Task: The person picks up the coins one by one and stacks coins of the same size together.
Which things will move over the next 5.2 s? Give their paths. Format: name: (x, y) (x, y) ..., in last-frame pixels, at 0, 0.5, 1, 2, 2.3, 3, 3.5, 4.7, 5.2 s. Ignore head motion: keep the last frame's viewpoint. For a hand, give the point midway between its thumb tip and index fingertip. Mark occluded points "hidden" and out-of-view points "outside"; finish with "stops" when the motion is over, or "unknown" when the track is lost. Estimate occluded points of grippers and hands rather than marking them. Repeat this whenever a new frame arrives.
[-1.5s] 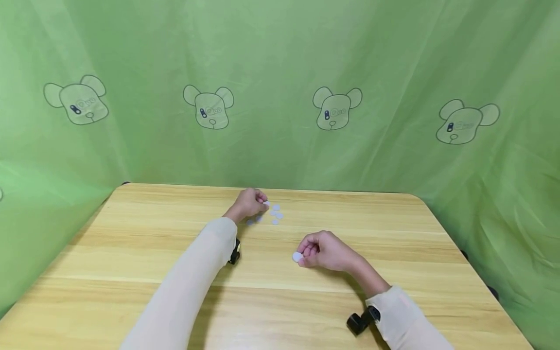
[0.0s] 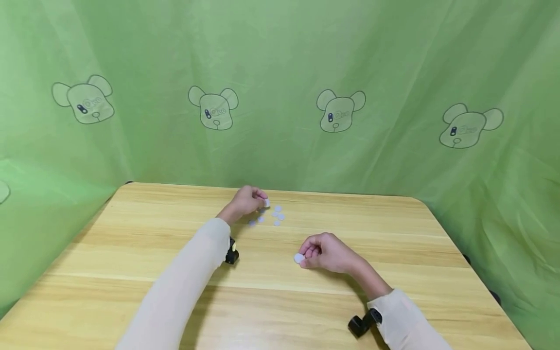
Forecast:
large silver coin: (267, 203) (271, 201) (275, 205) (279, 221) (281, 229) (288, 242) (292, 253) (298, 257) (298, 258)
left hand: (280, 202) (283, 199) (286, 204) (289, 219) (292, 226) (300, 240) (304, 249) (308, 253) (307, 259)

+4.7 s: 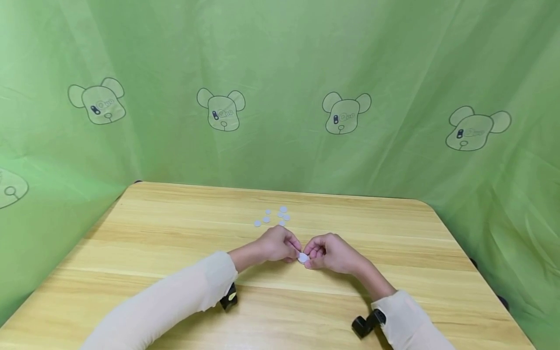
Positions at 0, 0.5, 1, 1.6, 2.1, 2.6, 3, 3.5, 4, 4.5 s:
left hand: (312, 253) (312, 259) (312, 260) (312, 259) (313, 259) (312, 258) (307, 243) (291, 210) (293, 206) (296, 209)

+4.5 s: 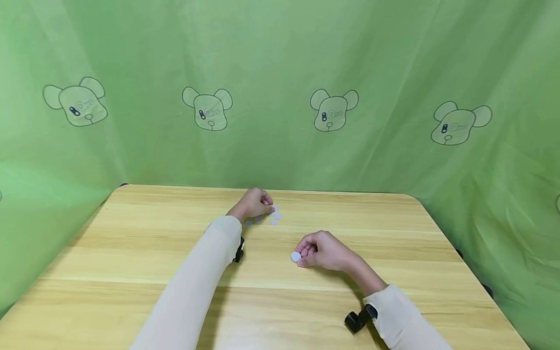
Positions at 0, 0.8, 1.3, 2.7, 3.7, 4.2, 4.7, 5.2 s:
large silver coin: (275, 208) (275, 208) (274, 208) (271, 206) (271, 208) (278, 225) (281, 239) (288, 250)
left hand: (287, 207) (287, 209) (288, 208) (284, 204) (283, 205) (289, 222) (293, 236) (299, 247)

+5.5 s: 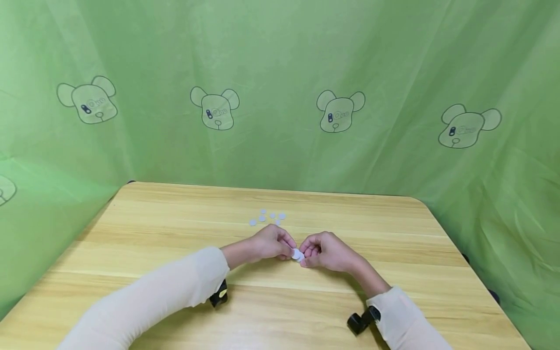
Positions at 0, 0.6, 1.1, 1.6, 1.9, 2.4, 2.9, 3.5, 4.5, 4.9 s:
left hand: (307, 251) (309, 252) (310, 251) (307, 254) (308, 256) (309, 257) (309, 257) (308, 257) (289, 227) (268, 215)

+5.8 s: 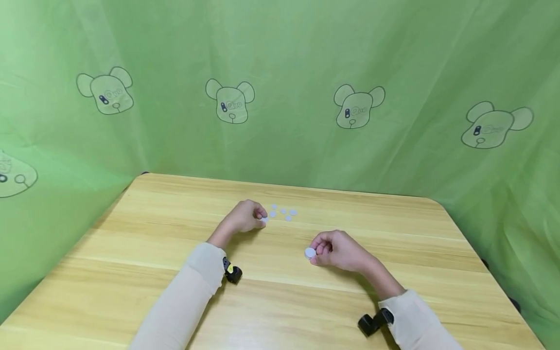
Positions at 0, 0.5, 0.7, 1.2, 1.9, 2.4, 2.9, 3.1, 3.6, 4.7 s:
medium silver coin: (264, 220) (265, 219) (264, 220) (268, 227) (274, 238) (280, 245) (282, 251) stops
left hand: (280, 221) (280, 219) (280, 220) (283, 228) (287, 238) (293, 245) (295, 251) stops

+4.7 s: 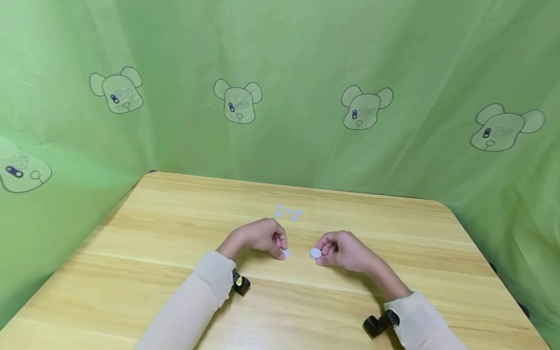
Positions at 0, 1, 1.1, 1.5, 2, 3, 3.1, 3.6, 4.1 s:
medium silver coin: (298, 213) (298, 213) (298, 213) (298, 213) (298, 213) (300, 212) (300, 212) (303, 213) (308, 225)
right hand: (330, 257) (334, 251) (336, 247) (332, 225) (320, 212) (314, 212) (315, 212) (319, 212) (324, 223)

